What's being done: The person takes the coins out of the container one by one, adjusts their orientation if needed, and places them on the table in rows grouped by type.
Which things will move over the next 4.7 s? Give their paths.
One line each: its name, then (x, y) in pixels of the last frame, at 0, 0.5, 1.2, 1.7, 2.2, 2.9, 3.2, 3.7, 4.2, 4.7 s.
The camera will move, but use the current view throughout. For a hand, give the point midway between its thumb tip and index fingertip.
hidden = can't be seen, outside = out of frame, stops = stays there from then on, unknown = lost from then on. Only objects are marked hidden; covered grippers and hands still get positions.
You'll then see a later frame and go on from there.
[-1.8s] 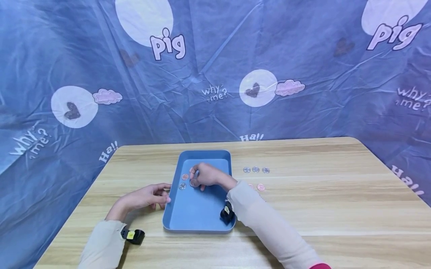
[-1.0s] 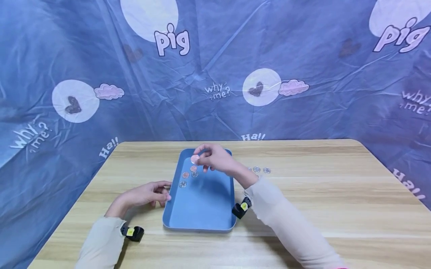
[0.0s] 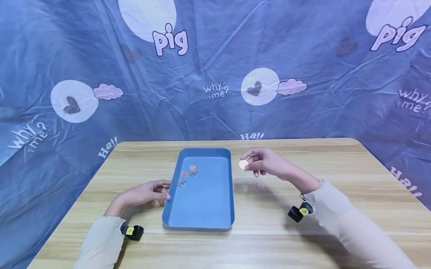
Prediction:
copper coin: (243, 164) (264, 176) (273, 184) stops
right hand: (249, 166) (269, 178) (278, 187) (278, 190) (276, 190) (275, 189) (275, 188) (275, 187) (271, 169) (245, 159)

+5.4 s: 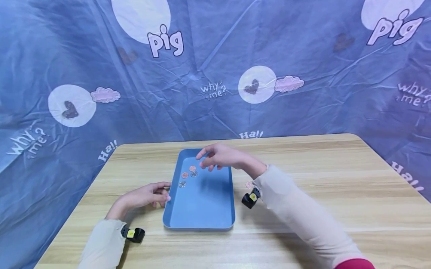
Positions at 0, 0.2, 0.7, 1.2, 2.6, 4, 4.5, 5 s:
silver coin: (182, 184) (182, 184) (182, 184) (182, 184) (183, 185) (184, 180) (188, 163) (200, 157)
right hand: (202, 163) (192, 165) (182, 173) (181, 182) (185, 188) (185, 181) (190, 164) (202, 159)

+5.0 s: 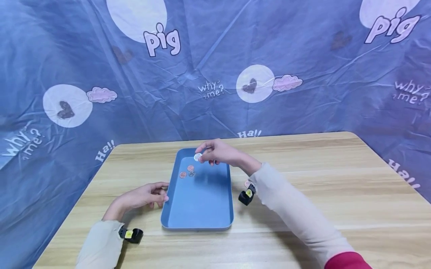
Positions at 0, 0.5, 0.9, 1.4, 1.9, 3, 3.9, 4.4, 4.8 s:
silver coin: (198, 157) (219, 154) (243, 150) (267, 152) (273, 157) (273, 165) stops
right hand: (200, 158) (222, 154) (248, 150) (272, 153) (279, 159) (278, 166) (280, 163) (277, 149) (260, 143)

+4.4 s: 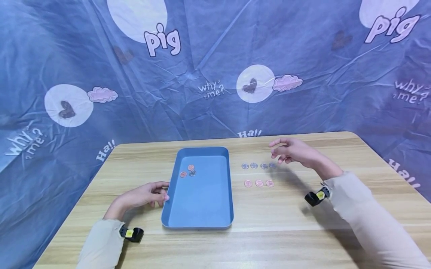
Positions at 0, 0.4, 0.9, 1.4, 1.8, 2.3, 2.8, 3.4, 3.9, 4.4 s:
right hand: (276, 149) (260, 143) (230, 140) (202, 147) (190, 152) (187, 159) (189, 162) (192, 169) (192, 174) (193, 175)

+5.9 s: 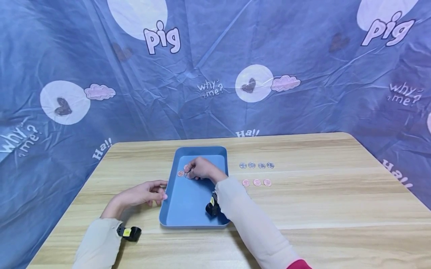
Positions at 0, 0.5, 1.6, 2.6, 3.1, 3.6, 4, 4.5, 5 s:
silver coin: (187, 174) (187, 175) (188, 174) (185, 160) (196, 149) (224, 143) (241, 143) (262, 147) (277, 152)
right hand: (190, 177) (191, 180) (190, 177) (186, 159) (198, 150) (227, 144) (246, 144) (267, 149) (282, 154)

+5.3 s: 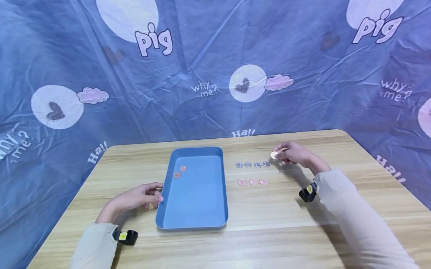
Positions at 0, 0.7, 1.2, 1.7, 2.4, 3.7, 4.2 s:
silver coin: (274, 155) (276, 162) stops
right hand: (280, 156) (281, 163) (281, 164) (281, 164) (281, 142) (215, 148) (187, 151)

